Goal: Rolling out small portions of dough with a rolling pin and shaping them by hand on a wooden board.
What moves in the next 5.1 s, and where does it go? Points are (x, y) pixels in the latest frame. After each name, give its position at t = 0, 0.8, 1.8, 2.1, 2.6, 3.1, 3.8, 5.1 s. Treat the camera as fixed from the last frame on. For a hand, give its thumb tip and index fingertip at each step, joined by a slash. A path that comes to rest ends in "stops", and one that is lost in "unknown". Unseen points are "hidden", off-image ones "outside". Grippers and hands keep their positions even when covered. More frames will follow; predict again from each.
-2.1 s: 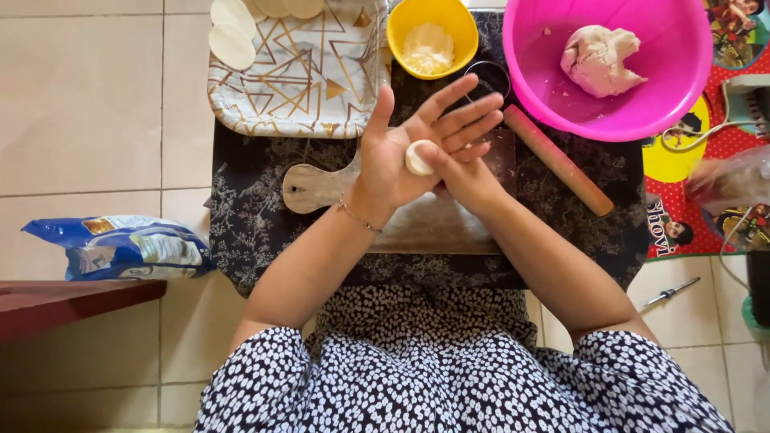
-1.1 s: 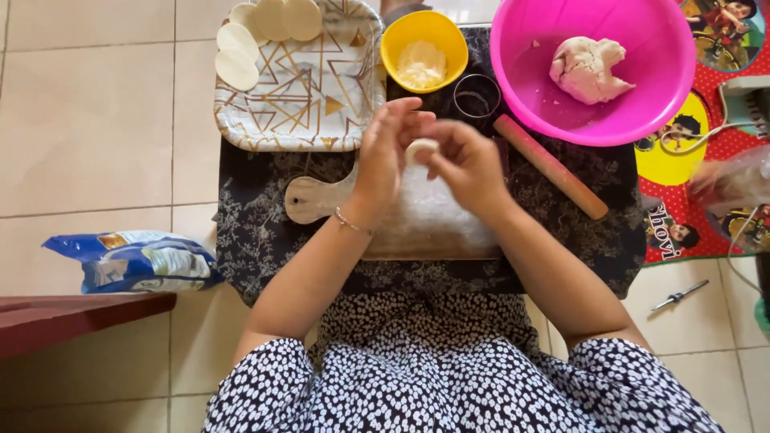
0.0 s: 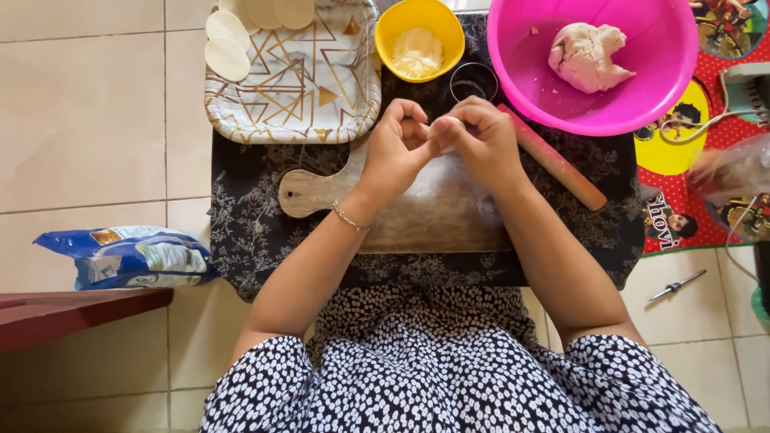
small dough piece: (436, 131) (437, 134) (430, 120) (426, 121) (432, 124) (436, 117) stops
left hand: (445, 135)/(424, 118) (446, 145)/(430, 113) (430, 119)/(428, 116) (418, 107)/(425, 113) (430, 116)/(428, 110) (427, 118)/(423, 114) (432, 134)/(429, 121) (435, 124)/(420, 104)
right hand: (435, 126)/(437, 131) (435, 124)/(439, 135) (429, 132)/(432, 135) (427, 129)/(433, 139) (426, 135)/(434, 140) (431, 132)/(441, 132) (437, 123)/(440, 122) (438, 120)/(444, 117)

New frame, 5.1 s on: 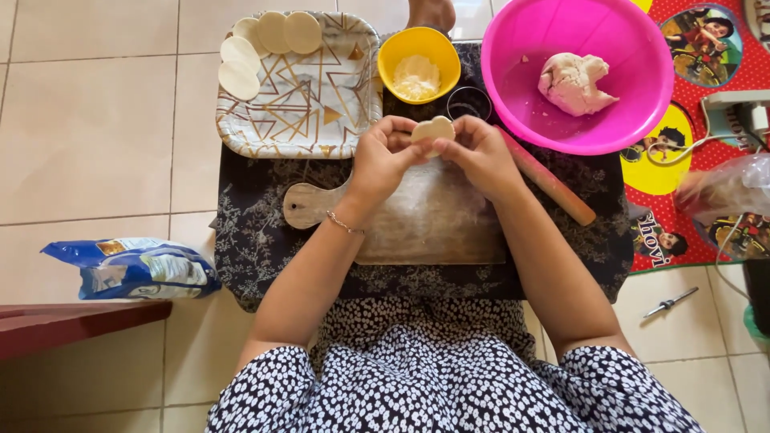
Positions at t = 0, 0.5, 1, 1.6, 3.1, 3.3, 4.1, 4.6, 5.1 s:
small dough piece: (433, 133) (427, 124) (427, 144) (436, 142) (433, 154) (428, 152) (428, 153) (436, 149) (438, 151)
left hand: (431, 143)/(417, 125) (392, 109)/(426, 146) (419, 129)/(426, 129) (429, 136)/(425, 133) (440, 158)/(433, 137) (431, 154)/(430, 141) (429, 137)/(429, 134) (432, 142)/(431, 138) (438, 150)/(430, 138)
right hand: (434, 140)/(439, 136) (433, 142)/(429, 123) (435, 140)/(434, 129) (437, 136)/(443, 138) (434, 142)/(435, 144) (438, 132)/(435, 123) (429, 145)/(431, 135) stops

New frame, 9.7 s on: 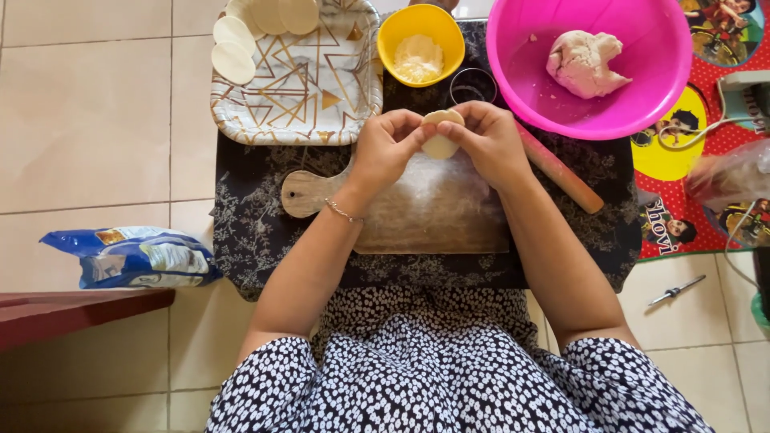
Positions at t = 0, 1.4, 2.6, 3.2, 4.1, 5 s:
small dough piece: (442, 133) (442, 137) (438, 139) (443, 135) (439, 137) (460, 134)
left hand: (435, 129)/(433, 126) (434, 135)/(427, 111) (430, 141)/(419, 99) (430, 134)/(421, 105) (433, 131)/(431, 133) (443, 101)/(465, 108)
right hand: (434, 128)/(439, 121) (441, 134)/(443, 128) (434, 139)/(441, 134) (436, 134)/(442, 116) (438, 123)/(443, 134) (436, 161)/(432, 172)

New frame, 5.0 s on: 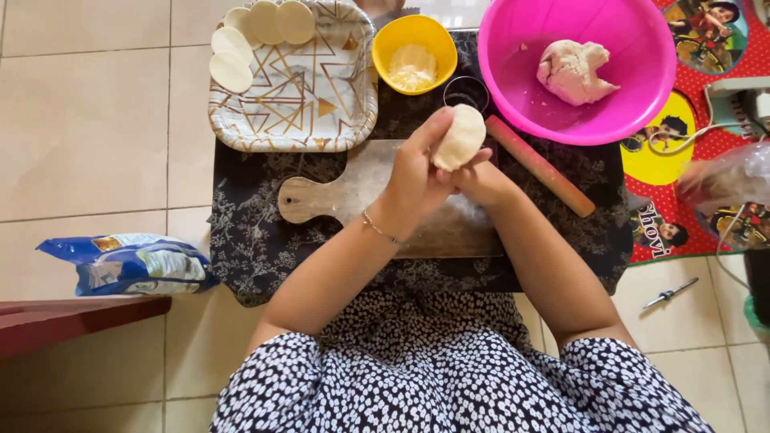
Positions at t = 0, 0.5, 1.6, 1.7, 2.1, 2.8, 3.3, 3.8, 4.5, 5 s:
small dough piece: (458, 137) (437, 118) (414, 131) (414, 132) hidden hidden (438, 131) (429, 138) (431, 142) (439, 138)
left hand: (443, 104)/(464, 112) (420, 88)/(445, 101) (410, 115)/(404, 107) (409, 117)/(404, 105) (473, 155)/(472, 139) (456, 163)/(450, 163) (455, 151)/(453, 113) (432, 129)/(431, 114) (431, 125)/(431, 121) (432, 130)/(425, 117)
right hand: (434, 163)/(431, 175) (441, 169)/(436, 179) (470, 128)/(454, 129) (469, 124)/(458, 120) (495, 121)/(438, 96) (507, 109)/(412, 128) (474, 110)/(457, 105) (436, 129)/(442, 123) (437, 126)/(439, 127) (453, 123)/(447, 125)

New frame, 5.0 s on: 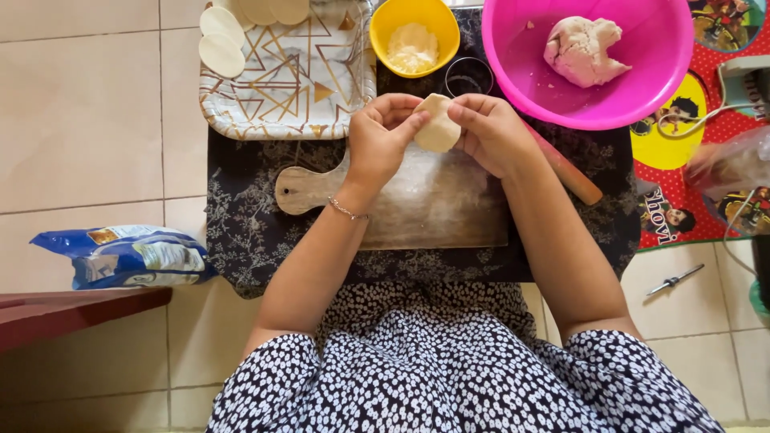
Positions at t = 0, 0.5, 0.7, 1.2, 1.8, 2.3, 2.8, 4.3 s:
small dough piece: (437, 123) (440, 121) (435, 114) (444, 120) (443, 118) (434, 119) (433, 119) (443, 182)
wooden rolling pin: (547, 150) (547, 150) (547, 150) (547, 150) (547, 150) (547, 150) (547, 150) (440, 183)
left hand: (429, 115)/(421, 100) (429, 124)/(409, 90) (430, 122)/(415, 100) (447, 126)/(434, 104) (438, 122)/(430, 110) (435, 119)/(429, 107) (433, 118)/(430, 113) (427, 216)/(400, 162)
right hand: (451, 106)/(444, 108) (445, 124)/(446, 118) (439, 128)/(440, 108) (439, 122)/(446, 115) (440, 128)/(449, 119) (447, 118)/(450, 113) (446, 113)/(449, 112) (470, 199)/(467, 167)

